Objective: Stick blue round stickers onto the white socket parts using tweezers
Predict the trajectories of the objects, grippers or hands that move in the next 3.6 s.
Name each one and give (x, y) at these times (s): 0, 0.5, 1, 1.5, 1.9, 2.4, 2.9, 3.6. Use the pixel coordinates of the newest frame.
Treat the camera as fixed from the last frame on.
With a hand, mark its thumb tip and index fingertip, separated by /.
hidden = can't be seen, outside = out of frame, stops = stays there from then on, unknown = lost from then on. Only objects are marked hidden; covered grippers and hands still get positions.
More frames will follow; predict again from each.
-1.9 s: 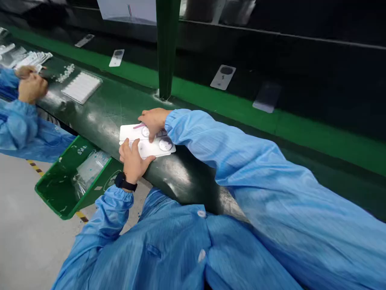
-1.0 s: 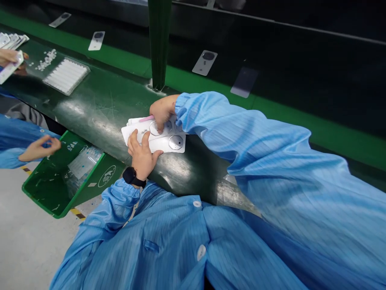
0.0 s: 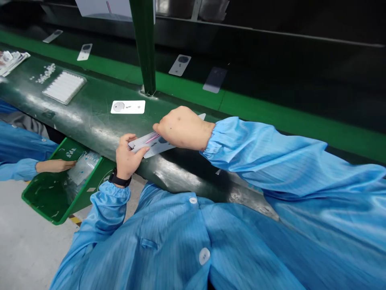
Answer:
pink tweezers: (151, 138) (164, 140) (175, 125) (215, 108) (192, 117) (179, 111) (171, 108) (234, 155)
stack of white cover plates: (158, 141) (161, 144) (172, 138) (180, 131) (174, 130) (170, 130) (167, 131) hidden
left hand: (145, 148)/(134, 137) (149, 147)/(140, 142) (154, 144)/(145, 131) (162, 140)/(157, 131) (161, 136)/(156, 132) (147, 123)/(141, 116) (125, 116)/(125, 103) (205, 149)/(217, 150)
right hand: (165, 130)/(161, 136) (176, 133)/(170, 138) (181, 128)/(177, 127) (203, 111)/(201, 117) (181, 132)/(182, 120) (174, 129)/(176, 124) (172, 126)/(173, 121) (222, 163)/(230, 155)

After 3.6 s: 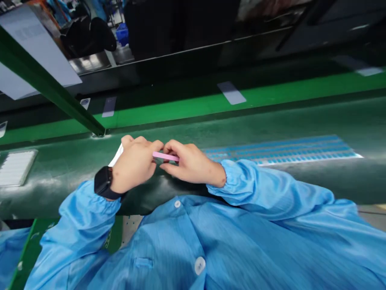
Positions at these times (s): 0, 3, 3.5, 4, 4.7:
pink tweezers: (165, 156) hidden (243, 128) (222, 144) (210, 136)

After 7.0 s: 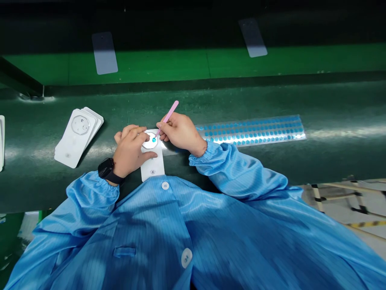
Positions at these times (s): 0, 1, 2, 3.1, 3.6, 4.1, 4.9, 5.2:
pink tweezers: (168, 118) (165, 113) (170, 108) (151, 27) (211, 68) (206, 112) (187, 114) (188, 114)
white cover plate: (152, 155) (148, 151) (154, 149) (138, 58) (128, 55) stops
white cover plate: (105, 53) (105, 53) (105, 53) (105, 53) (106, 51) (107, 48) (155, 153) (156, 155)
blue round sticker: (154, 139) hidden hidden (131, 27) hidden hidden hidden hidden
left hand: (152, 154)/(148, 143) (148, 151)/(150, 142) (152, 149)/(154, 142) (80, 61)/(67, 43) unknown
right hand: (156, 125)/(159, 128) (154, 124)/(156, 126) (157, 116)/(160, 120) (135, 59)/(136, 56) (189, 83)/(194, 87) (185, 109)/(191, 121) (175, 121)/(178, 125) (165, 119)/(176, 124)

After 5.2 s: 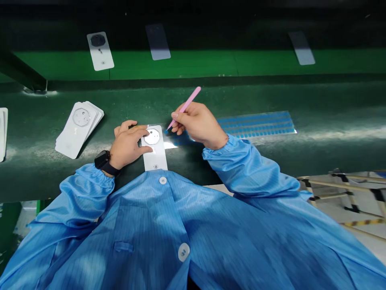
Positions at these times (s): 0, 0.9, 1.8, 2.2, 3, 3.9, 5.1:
pink tweezers: (183, 109) (169, 112) (168, 112) (167, 112) (166, 112) (171, 108) (170, 110)
blue round sticker: (165, 133) (156, 136) (156, 136) (156, 135) (156, 135) hidden (156, 135)
left hand: (149, 148)/(149, 136) (150, 149)/(150, 141) (149, 148)/(150, 142) (149, 148)/(150, 142) (148, 148)/(153, 140) (148, 149)/(152, 137) (148, 144)/(150, 127)
right hand: (162, 114)/(172, 118) (156, 121)/(160, 124) (154, 122)/(159, 124) (155, 122)/(159, 124) (154, 123)/(157, 125) (153, 113)/(161, 117) (164, 123)/(162, 120)

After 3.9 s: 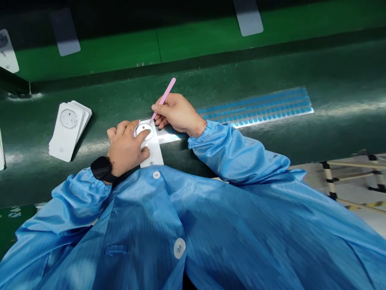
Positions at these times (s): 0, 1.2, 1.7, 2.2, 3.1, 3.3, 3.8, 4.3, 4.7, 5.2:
pink tweezers: (163, 98) (162, 101) outside (216, 29) (178, 104) (178, 106) (175, 99) (172, 103) stops
white cover plate: (149, 144) (151, 144) (112, 13) (98, 32) stops
white cover plate: (65, 31) (65, 31) (14, 24) (55, 60) (154, 150) (153, 144) (152, 146) (155, 144) stops
blue round sticker: hidden hidden hidden hidden hidden (168, 131) (163, 129) stops
left hand: (144, 145)/(148, 132) (144, 140)/(143, 122) (57, 52)/(32, 33) unknown
right hand: (145, 106)/(153, 110) (157, 117)/(154, 114) (140, 34)/(141, 14) (196, 56)/(196, 55) (167, 114)/(171, 117) (167, 116)/(170, 119) (162, 110)/(166, 115) (160, 113)/(163, 117) stops

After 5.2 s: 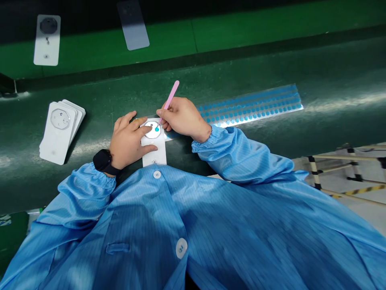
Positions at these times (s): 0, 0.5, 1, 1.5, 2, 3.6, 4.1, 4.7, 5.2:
pink tweezers: (169, 101) (168, 102) (168, 102) (171, 99) (168, 99) (174, 93) (172, 98) (196, 85) (177, 109)
white cover plate: (153, 143) (153, 143) (154, 143) (153, 143) (151, 143) (136, 107) (90, 38) stops
white cover plate: (133, 25) (133, 25) (133, 25) (133, 25) (133, 25) (133, 25) (28, 10) (114, 96) (142, 152)
blue round sticker: (157, 129) (157, 129) (157, 128) (155, 128) (154, 128) (134, 91) hidden hidden hidden
left hand: (154, 146)/(152, 131) (154, 146)/(152, 131) (153, 146)/(154, 135) (151, 146)/(154, 132) (149, 145)/(152, 134) (130, 102)/(133, 86) (78, 31)/(27, 23) (90, 108)/(97, 97) (133, 143)/(132, 134)
right hand: (154, 112)/(160, 117) (155, 113)/(159, 117) (154, 113)/(159, 116) (154, 107)/(159, 111) (152, 108)/(158, 111) (163, 95)/(167, 103) (157, 102)/(164, 107) (168, 95)/(179, 98) (166, 119)/(169, 122)

